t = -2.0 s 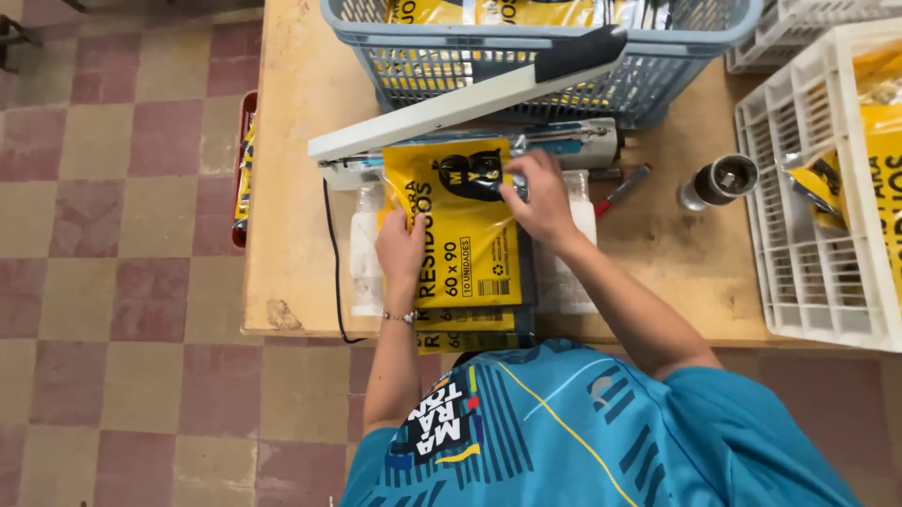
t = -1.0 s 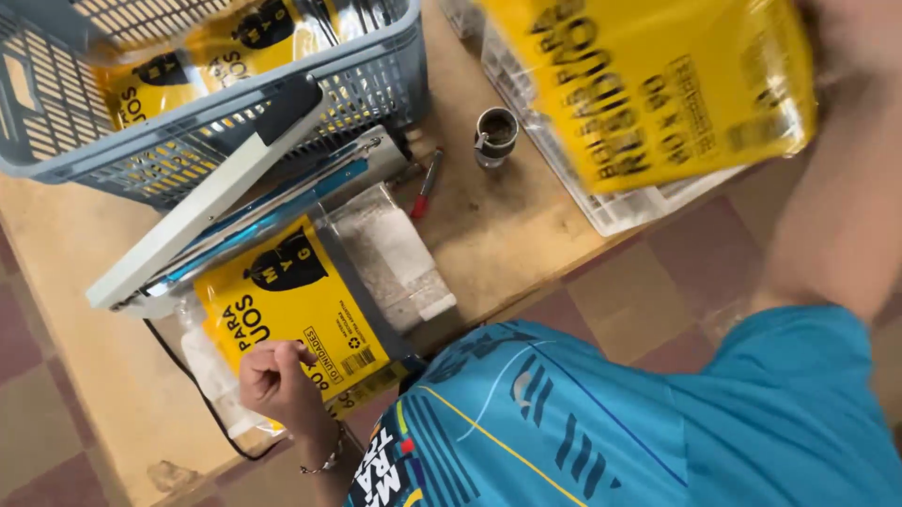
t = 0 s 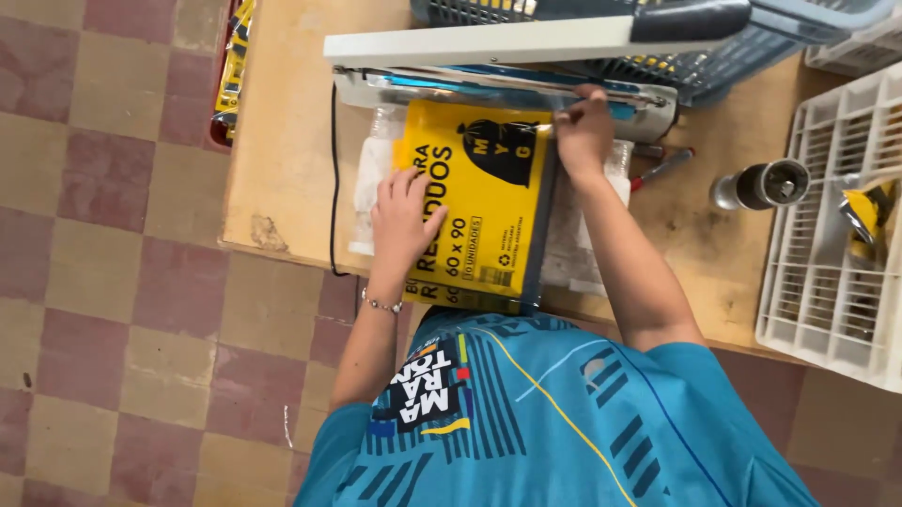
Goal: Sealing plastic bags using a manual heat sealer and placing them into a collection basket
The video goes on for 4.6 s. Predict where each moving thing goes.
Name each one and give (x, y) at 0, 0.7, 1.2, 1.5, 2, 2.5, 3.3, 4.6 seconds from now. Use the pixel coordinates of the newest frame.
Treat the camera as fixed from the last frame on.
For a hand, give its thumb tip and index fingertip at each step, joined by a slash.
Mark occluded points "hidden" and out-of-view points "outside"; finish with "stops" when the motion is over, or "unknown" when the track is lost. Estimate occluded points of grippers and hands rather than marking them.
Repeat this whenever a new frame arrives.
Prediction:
white heat sealer lever with black handle: (536, 39) (536, 39) (511, 69) (506, 77) (506, 83) (506, 75) (518, 43) (518, 43)
yellow pack of trash bags: (476, 200) (488, 178) (490, 181) (492, 181) (493, 192) (494, 180) (504, 189) hidden
yellow pack of trash bags: (462, 299) (462, 299) (462, 299) (462, 299) (462, 299) (462, 299) (462, 299) (446, 223)
left hand: (445, 209)/(429, 181) (455, 157)/(434, 129) (455, 158)/(433, 125) (471, 193)/(449, 152) (486, 281)/(499, 237) (503, 240)/(507, 233) (494, 264)/(511, 250) (473, 256)/(456, 227)
right hand: (565, 115)/(576, 93) (563, 80)/(568, 80) (539, 35)/(558, 61) (546, 48)/(564, 72) (547, 53)/(564, 88) (543, 42)/(560, 83) (544, 203)/(573, 182) (546, 190)/(564, 165)

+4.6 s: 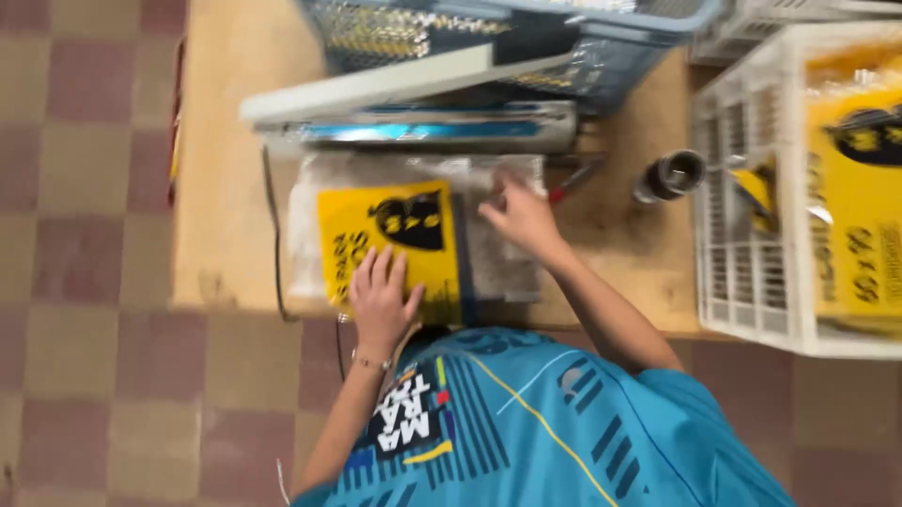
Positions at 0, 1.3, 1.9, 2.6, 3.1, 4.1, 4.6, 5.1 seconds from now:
white heat sealer lever with black handle: (416, 77) (403, 69) (417, 112) (416, 111) (418, 107) (410, 77) stops
yellow pack of trash bags: (395, 253) (433, 200) (426, 212) (420, 213) (419, 206) (510, 225) outside outside
left hand: (421, 281)/(401, 256) (406, 178)/(388, 151) (401, 179)/(386, 154) (457, 294)/(450, 236) (436, 265)/(440, 253) (464, 323)/(463, 301) (491, 304)/(486, 290) (504, 248)/(492, 246)
right hand: (482, 209)/(495, 183) (438, 78)/(444, 86) (459, 90)/(469, 96) (458, 93)/(469, 103) (464, 81)/(470, 91) (587, 252)/(574, 228) outside outside

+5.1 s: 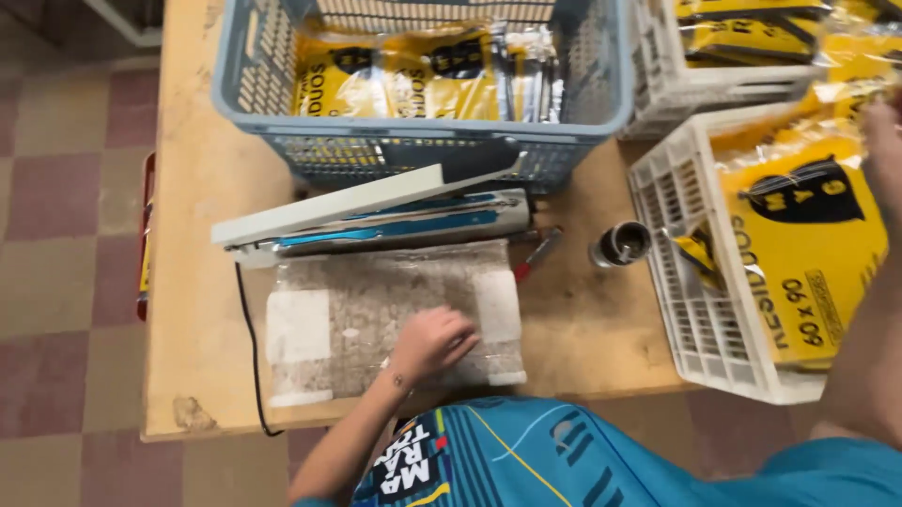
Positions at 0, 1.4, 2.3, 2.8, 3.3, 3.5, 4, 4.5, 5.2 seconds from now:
white heat sealer lever with black handle: (369, 197) (369, 197) (369, 197) (369, 197) (369, 197) (369, 197) (388, 198) (388, 216) (392, 222)
yellow pack of trash bags: hidden outside (415, 344) (409, 337) (400, 325) (403, 310) (403, 302) (399, 311) (392, 314)
left hand: (480, 337)/(468, 336) (553, 310)/(544, 311) (370, 362)/(359, 348) (324, 299)/(319, 306) (309, 266)/(311, 277) (314, 255)/(309, 262) (309, 252)/(306, 263) (310, 253)/(306, 262) (330, 303)/(332, 309)
right hand: (835, 99)/(839, 84) outside (454, 321)/(473, 303) (464, 247)/(469, 241) (463, 232)/(470, 226) (461, 218)/(463, 217) (390, 176)/(405, 176) (404, 193)/(426, 199) (416, 198)/(434, 210)

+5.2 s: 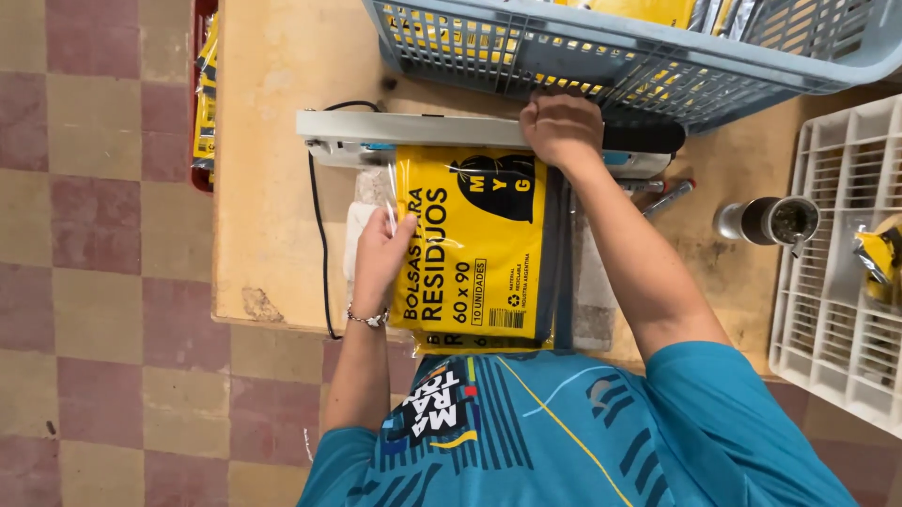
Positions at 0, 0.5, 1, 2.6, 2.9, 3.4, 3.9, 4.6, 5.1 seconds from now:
white heat sealer lever with black handle: (490, 132) (490, 130) (493, 128) (511, 125) (511, 125) (511, 125) (511, 125) (490, 125) (485, 136)
yellow pack of trash bags: (474, 242) (476, 240) (478, 242) outside hidden hidden hidden hidden hidden
yellow pack of trash bags: (482, 344) (482, 344) (482, 344) (482, 344) (479, 256) (483, 253) (482, 237) (474, 238) (473, 245)
left hand: (409, 218)/(408, 223) (438, 219)/(419, 222) (444, 221)/(423, 219) (477, 279)/(475, 278) (427, 278)/(413, 268) (406, 223)/(384, 225) (393, 185)/(385, 191) (392, 180)/(386, 189) (402, 202)/(394, 216)
right hand: (527, 107)/(539, 124) (529, 101)/(542, 126) (530, 85)/(538, 98) outside outside (560, 186)/(589, 157) (571, 149)/(589, 125) (507, 96)/(535, 109) (512, 102)/(530, 112)

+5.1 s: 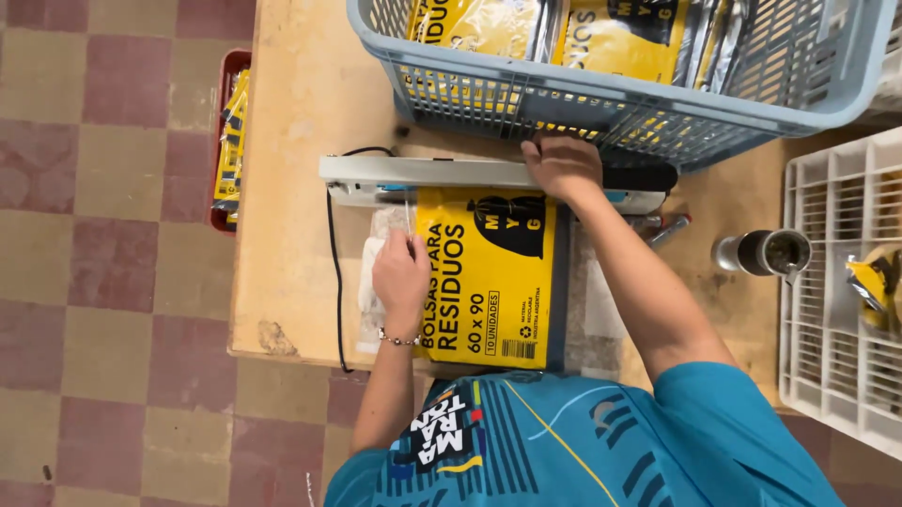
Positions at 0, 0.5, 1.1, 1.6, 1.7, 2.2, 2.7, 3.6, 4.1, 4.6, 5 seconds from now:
white heat sealer lever with black handle: (498, 175) (500, 176) (499, 170) (499, 154) stops
yellow pack of trash bags: (488, 276) (492, 275) (492, 277) (494, 268) (501, 280) (580, 324) outside hidden hidden hidden hidden
yellow pack of trash bags: hidden hidden hidden hidden hidden hidden (638, 20) (638, 20) (614, 62) (610, 55) outside
left hand: (421, 236)/(413, 250) (452, 245)/(431, 251) (465, 247)/(431, 248) (447, 239)/(435, 255) (459, 258)/(443, 278) (505, 374)/(482, 401) (550, 373)/(532, 372) (681, 314)/(656, 307) (669, 305)/(642, 302) (660, 290)/(641, 287) (678, 315)/(650, 306)
right hand: (522, 144)/(538, 152) (527, 148)/(539, 157) (526, 141)/(539, 149) (548, 199)/(545, 191) (567, 234)/(573, 215) (656, 330)/(658, 333) outside (789, 22)/(789, 10) outside/(725, 4) outside outside

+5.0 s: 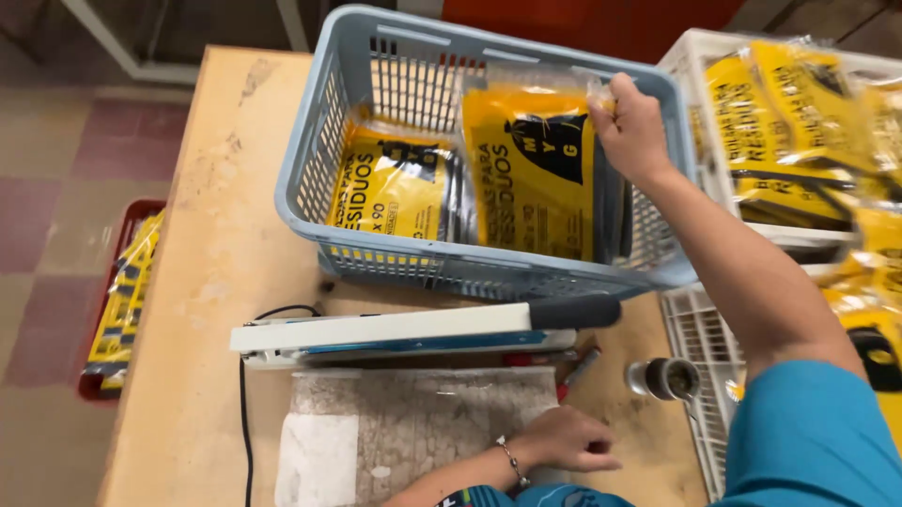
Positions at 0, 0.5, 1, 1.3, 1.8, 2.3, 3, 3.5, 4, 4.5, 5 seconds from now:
white heat sealer lever with black handle: (426, 325) (426, 325) (426, 325) (426, 325) (426, 325) (426, 325) (444, 318) (425, 328) (425, 330) (425, 330) (429, 324)
yellow pack of trash bags: (543, 172) (681, 308) (436, 501) (439, 482) (433, 464) (432, 427) (428, 409) (428, 433) (431, 443) stops
left hand: (620, 462)/(592, 453) outside/(395, 373) outside (373, 486)/(354, 490) (347, 401)/(343, 403) (340, 356)/(335, 368) (335, 347)/(331, 364) (348, 381)/(340, 384) (380, 430)/(359, 442) (404, 439)/(363, 436) (407, 451)/(368, 439)
right hand: (593, 100)/(619, 114) outside (507, 391)/(522, 397) (503, 393)/(523, 378) (496, 368)/(501, 360) (504, 332)/(504, 328) (439, 290)/(467, 300) (440, 309)/(462, 315) (443, 307)/(460, 311) stops

